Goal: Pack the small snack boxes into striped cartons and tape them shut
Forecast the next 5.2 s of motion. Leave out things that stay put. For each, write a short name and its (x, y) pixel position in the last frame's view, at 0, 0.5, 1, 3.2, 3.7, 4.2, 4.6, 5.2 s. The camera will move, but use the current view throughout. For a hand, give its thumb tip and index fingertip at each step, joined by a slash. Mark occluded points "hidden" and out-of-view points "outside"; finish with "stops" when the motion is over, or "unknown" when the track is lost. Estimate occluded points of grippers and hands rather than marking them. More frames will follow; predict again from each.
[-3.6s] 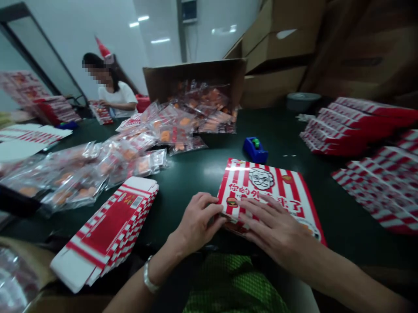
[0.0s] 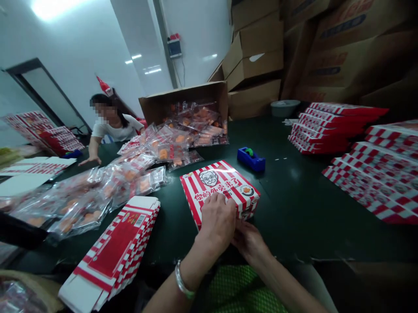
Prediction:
red and white striped carton: (219, 193) (338, 252) outside hidden hidden hidden hidden hidden
small red windowed snack box: hidden hidden hidden hidden outside outside outside (183, 259)

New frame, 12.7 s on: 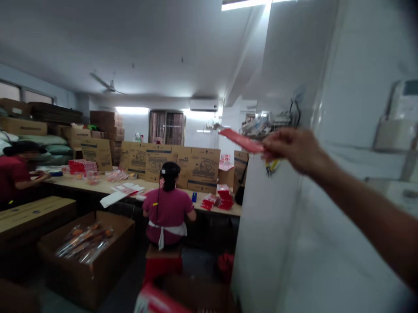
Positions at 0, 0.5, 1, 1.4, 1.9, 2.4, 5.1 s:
red utility knife: (243, 140) outside outside hidden hidden hidden hidden
right hand: (262, 142)/(264, 145) outside unknown

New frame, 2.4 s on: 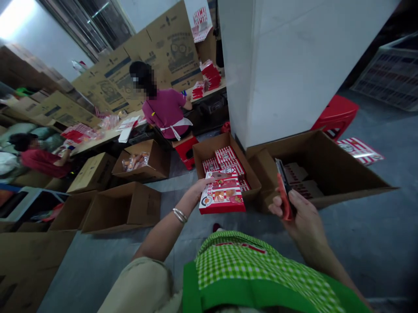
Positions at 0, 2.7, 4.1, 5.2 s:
small red windowed snack box: (221, 192) (254, 228) (312, 237) (287, 241)
red utility knife: (283, 189) (292, 232) hidden (318, 209)
left hand: (218, 179)/(219, 181) (239, 219)/(236, 205) (305, 193)/(288, 175) (257, 236)/(279, 236)
right hand: (286, 190)/(278, 190) (304, 247)/(278, 210) unknown

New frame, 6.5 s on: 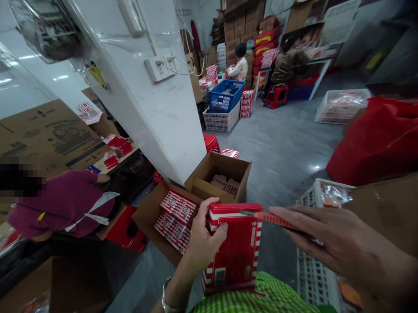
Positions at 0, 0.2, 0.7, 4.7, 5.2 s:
red utility knife: (274, 221) (264, 221) (264, 225) (158, 56) outside
left hand: (222, 223)/(217, 200) (226, 226)/(221, 203) (229, 229)/(225, 205) unknown
right hand: (292, 225)/(269, 213) (284, 225)/(263, 214) (294, 235)/(267, 222) (172, 59)/(173, 61) outside

